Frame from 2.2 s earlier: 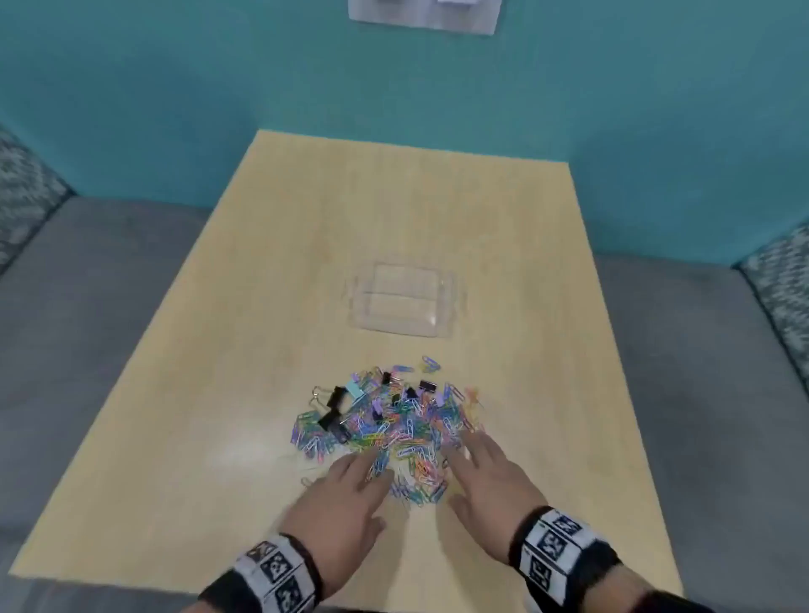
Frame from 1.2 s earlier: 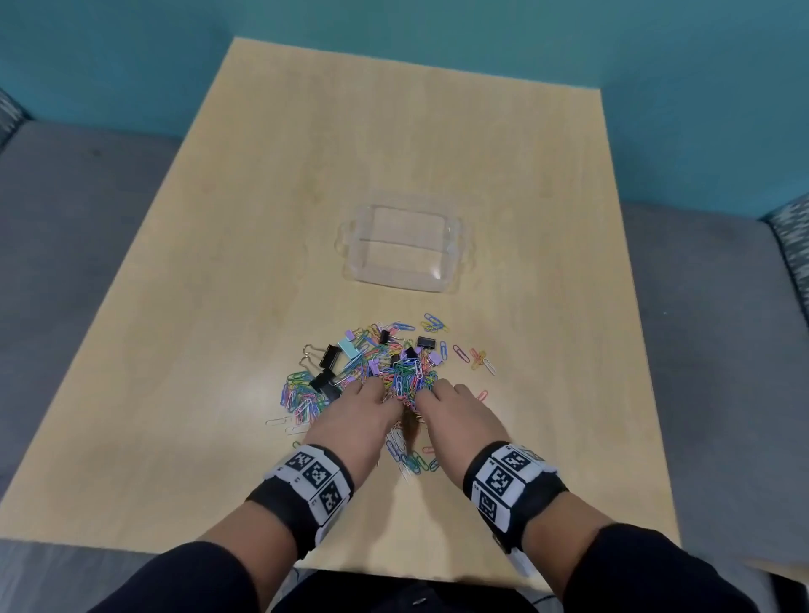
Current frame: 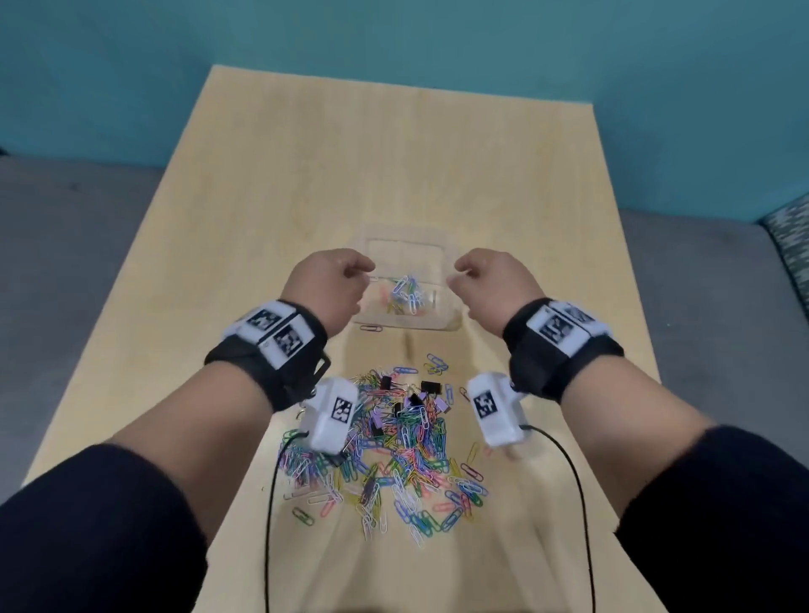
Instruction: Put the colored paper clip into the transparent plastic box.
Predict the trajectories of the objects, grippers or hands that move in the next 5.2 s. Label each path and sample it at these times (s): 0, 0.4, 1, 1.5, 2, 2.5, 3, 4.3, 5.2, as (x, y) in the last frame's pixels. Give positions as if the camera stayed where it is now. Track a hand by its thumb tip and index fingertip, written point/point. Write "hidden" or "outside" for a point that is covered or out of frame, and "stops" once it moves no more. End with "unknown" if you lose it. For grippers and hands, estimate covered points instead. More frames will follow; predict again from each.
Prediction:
pile of colored paper clips: (398, 449) (398, 449) (398, 449) (398, 449) (382, 446) (378, 439) (386, 438) (393, 462) (391, 460)
large black binder clip: (334, 456) (334, 456) (334, 456) (334, 456) (334, 456) (341, 456) (351, 452) stops
left hand: (360, 277)/(375, 272) (391, 383)/(386, 344) (374, 371)/(369, 340) (354, 361)/(346, 341) (291, 558)/(281, 509) (385, 546)/(374, 475) (341, 530)/(365, 515) (373, 268)/(377, 257) (303, 435)/(310, 417)
right hand: (450, 278)/(453, 272) (466, 445)/(473, 396) (516, 441)/(504, 395) (514, 462)/(492, 412) (443, 522)/(443, 462) (406, 543)/(409, 467) (454, 517)/(423, 496) (437, 271)/(432, 277) (441, 420)/(447, 368)

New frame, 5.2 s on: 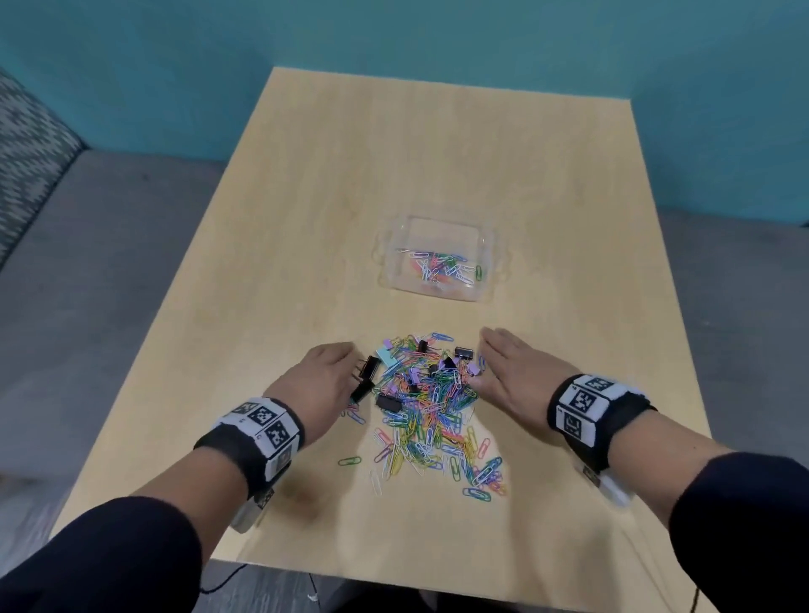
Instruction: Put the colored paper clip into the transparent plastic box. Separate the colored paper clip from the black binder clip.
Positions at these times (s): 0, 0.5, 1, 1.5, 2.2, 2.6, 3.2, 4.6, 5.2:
pile of colored paper clips: (427, 411) (420, 407) (423, 410) (427, 399) (426, 399) (431, 402) (432, 400) (423, 396) (425, 394)
left hand: (348, 384)/(354, 371) (369, 444)/(357, 402) (373, 482)/(370, 453) (410, 462)/(416, 404) (389, 443)/(400, 439) (406, 397)/(413, 389) (418, 246)/(420, 234) (407, 469)/(411, 423) (416, 454)/(423, 419)
right hand: (474, 378)/(481, 335) (440, 472)/(458, 414) (449, 498)/(459, 435) (432, 464)/(432, 403) (469, 445)/(452, 441) (457, 404)/(461, 398) (474, 249)/(479, 243) (444, 451)/(436, 399) (443, 449)/(437, 407)

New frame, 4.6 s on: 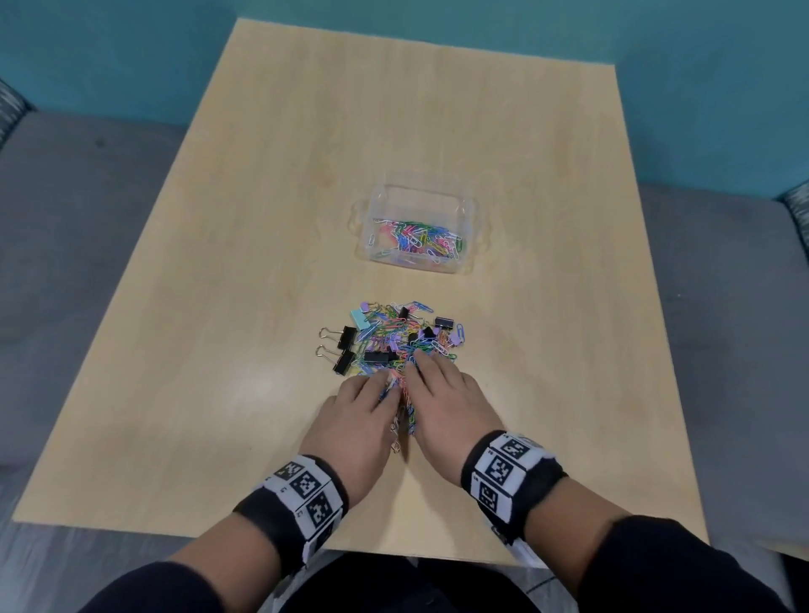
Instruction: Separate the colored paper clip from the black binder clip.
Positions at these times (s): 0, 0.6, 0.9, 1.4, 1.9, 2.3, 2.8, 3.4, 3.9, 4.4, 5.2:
pile of colored paper clips: (402, 369) (404, 367) (405, 371) (402, 410) (403, 412) (403, 414) (427, 412) (435, 410) (405, 414) (387, 420) (381, 417)
large black binder clip: (377, 358) (377, 358) (377, 358) (377, 358) (377, 358) (377, 358) (384, 339) (391, 341) stops
left hand: (386, 441)/(390, 396) (394, 427)/(402, 392) (391, 425)/(393, 398) (384, 428)/(385, 392) (384, 416)/(385, 379) (382, 430)/(382, 394) (400, 410)/(403, 371) (425, 407)/(417, 358) (395, 413)/(377, 382) (369, 411)/(368, 388) (360, 425)/(363, 393)
right hand: (423, 423)/(415, 372) (422, 421)/(416, 380) (425, 422)/(415, 370) (425, 419)/(422, 376) (420, 396)/(422, 354) (431, 427)/(424, 393) (490, 380)/(472, 323) (485, 424)/(467, 367) (433, 419)/(415, 370) (415, 431)/(395, 391) (413, 429)/(394, 389)

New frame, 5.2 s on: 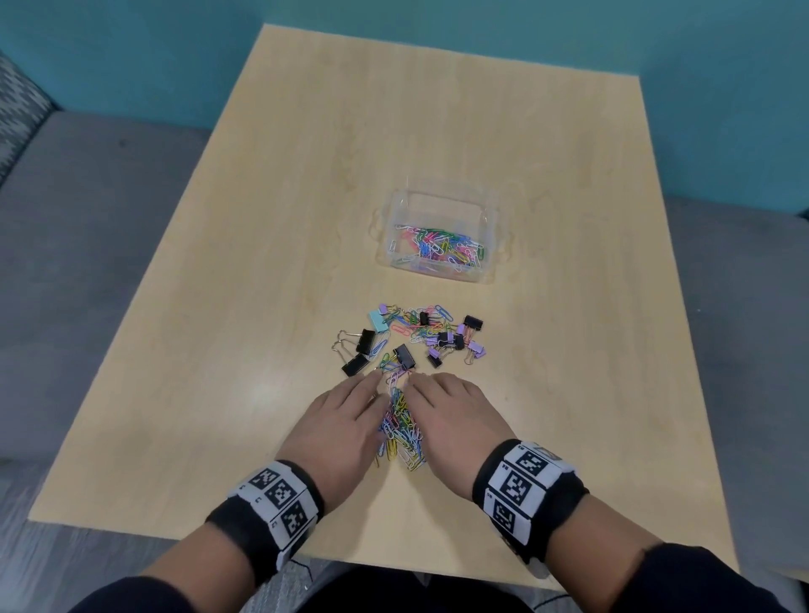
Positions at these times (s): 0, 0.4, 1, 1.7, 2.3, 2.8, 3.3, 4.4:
pile of colored paper clips: (401, 427) (410, 427) (410, 427) (374, 428) (367, 424) (440, 408) (400, 432) (399, 435)
large black binder clip: (404, 356) hidden hidden (311, 355) (307, 349) stops
large black binder clip: (355, 364) (355, 364) (355, 364) (355, 364) (347, 370) (346, 383) hidden hidden
left hand: (378, 435)/(381, 402) (375, 378)/(364, 386) (355, 377)/(363, 373) (298, 360)/(294, 359) (318, 393)/(326, 391) (318, 404)/(338, 387) (355, 398)/(380, 372) (363, 399)/(379, 361)
right hand: (433, 440)/(414, 399) (424, 382)/(404, 339) (426, 388)/(445, 376) (364, 402)/(373, 349) (376, 426)/(367, 385) (373, 453)/(366, 394) (446, 447)/(428, 407) (443, 450)/(421, 401)

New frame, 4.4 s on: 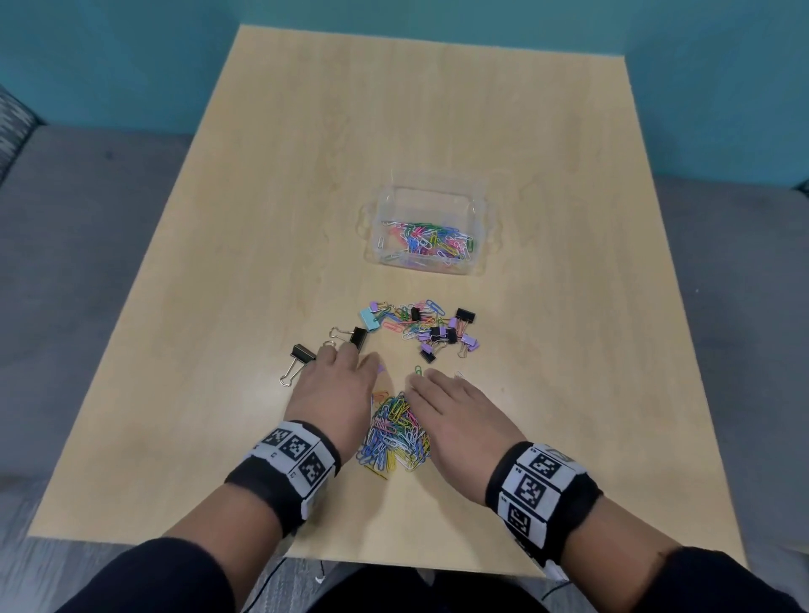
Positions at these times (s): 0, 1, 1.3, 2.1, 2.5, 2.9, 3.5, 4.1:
pile of colored paper clips: (394, 432) (386, 431) (386, 431) (386, 431) (386, 431) (386, 431) (369, 428) (371, 428)
large black binder clip: (358, 337) hidden hidden hidden hidden (332, 336) stops
light blue binder clip: (369, 319) (356, 320) (355, 332) (352, 371) (325, 343) (303, 320) stops
left hand: (357, 399)/(372, 359) (359, 381)/(358, 351) (352, 351)/(348, 322) (358, 359)/(358, 363) (363, 368)/(361, 370) (303, 327)/(300, 311) (336, 397)/(340, 373) (367, 359)/(370, 349)
right hand: (440, 445)/(416, 397) (438, 415)/(421, 371) (425, 417)/(406, 371) (420, 411)/(394, 389) (390, 378)/(388, 348) (358, 379)/(356, 332) (373, 417)/(381, 358) (390, 427)/(396, 382)

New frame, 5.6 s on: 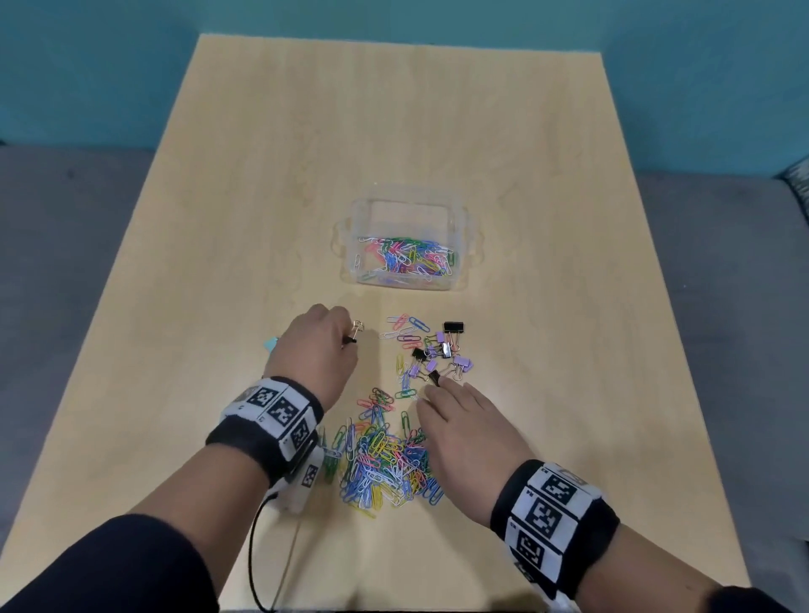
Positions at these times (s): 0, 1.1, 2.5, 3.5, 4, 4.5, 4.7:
left hand: (346, 341)/(346, 340) (376, 373)/(409, 328) (387, 373)/(426, 333) (363, 396)/(370, 379) (383, 410)/(405, 356) (336, 411)/(349, 384) (334, 414)/(349, 388)
right hand: (438, 446)/(429, 412) (471, 455)/(456, 419) (476, 459)/(461, 427) (474, 467)/(462, 438) (474, 406)/(457, 366) (477, 387)/(456, 354) (478, 388)/(461, 356)

